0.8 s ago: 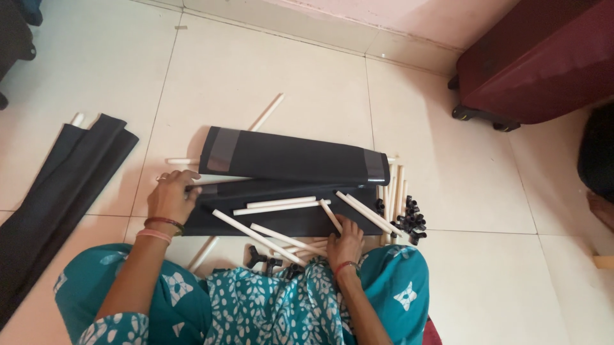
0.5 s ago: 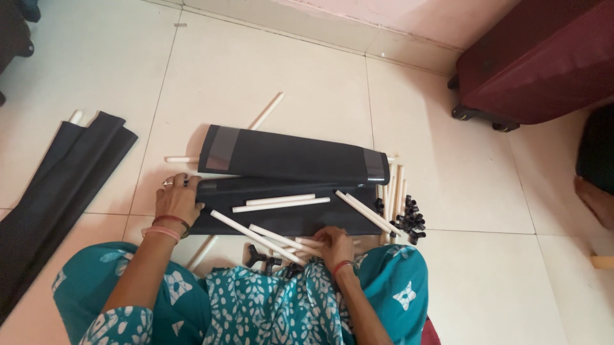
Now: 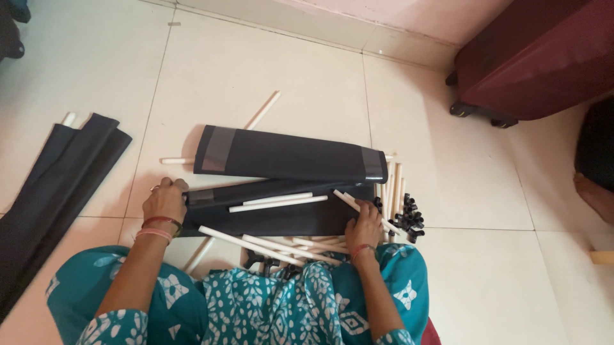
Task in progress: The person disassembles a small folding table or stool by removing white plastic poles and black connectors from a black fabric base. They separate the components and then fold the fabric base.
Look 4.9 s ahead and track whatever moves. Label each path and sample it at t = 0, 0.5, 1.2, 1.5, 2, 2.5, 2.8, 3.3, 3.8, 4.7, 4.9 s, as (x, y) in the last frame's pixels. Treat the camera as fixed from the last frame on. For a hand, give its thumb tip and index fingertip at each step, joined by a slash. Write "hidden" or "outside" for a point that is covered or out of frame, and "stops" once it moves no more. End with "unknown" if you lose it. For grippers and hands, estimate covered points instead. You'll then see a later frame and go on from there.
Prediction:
long white plastic pole: (278, 204) (278, 204) (235, 215) (227, 207) (228, 227) (243, 251) (250, 254) (250, 254) (250, 254) hidden hidden
short white plastic pole: (277, 198) (277, 198) (277, 198) (272, 197) (291, 233) (311, 246) (308, 238) (308, 238) (308, 238) hidden hidden
white plastic pole: (363, 210) (343, 221) (322, 243) (322, 243) (322, 243) hidden hidden hidden hidden hidden hidden
white plastic pole: (373, 214) (353, 224) (327, 249) (327, 249) hidden hidden hidden hidden hidden hidden hidden
left hand: (182, 197)/(186, 188) (179, 204)/(187, 185) (180, 199)/(177, 177) (175, 200)/(175, 177) (177, 202)/(182, 181) (175, 196)/(181, 180) (171, 194)/(172, 180) (169, 203)/(157, 213) (181, 181)/(176, 187) (252, 229)/(257, 224) (250, 229)/(256, 221)
right hand: (354, 221)/(358, 201) (341, 228)/(339, 213) (284, 232)/(280, 213) (258, 213)/(260, 192) (283, 239)/(281, 228) (309, 258)/(300, 249) (310, 243)/(298, 236) (315, 227)/(313, 225) (319, 225)/(319, 222) (321, 234)/(319, 217) (325, 236)/(321, 220)

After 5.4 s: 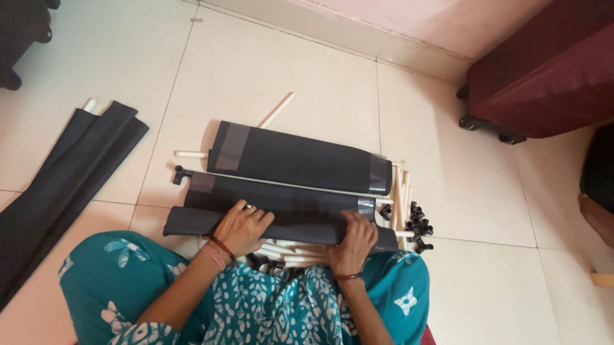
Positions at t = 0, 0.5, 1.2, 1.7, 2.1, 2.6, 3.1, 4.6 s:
left hand: (262, 236)/(267, 219) (263, 241)/(258, 221) (279, 238)/(282, 224) (278, 239)/(273, 229) (277, 239)/(274, 228) (273, 239)/(272, 231) (273, 261)/(268, 233) (194, 168)/(183, 158)
right hand: (337, 238)/(344, 214) (379, 220)/(375, 214) (391, 225)/(383, 218) (404, 230)/(415, 226) (400, 228)/(407, 230) (356, 223)/(359, 211) (308, 218)/(310, 194) (322, 230)/(321, 213)

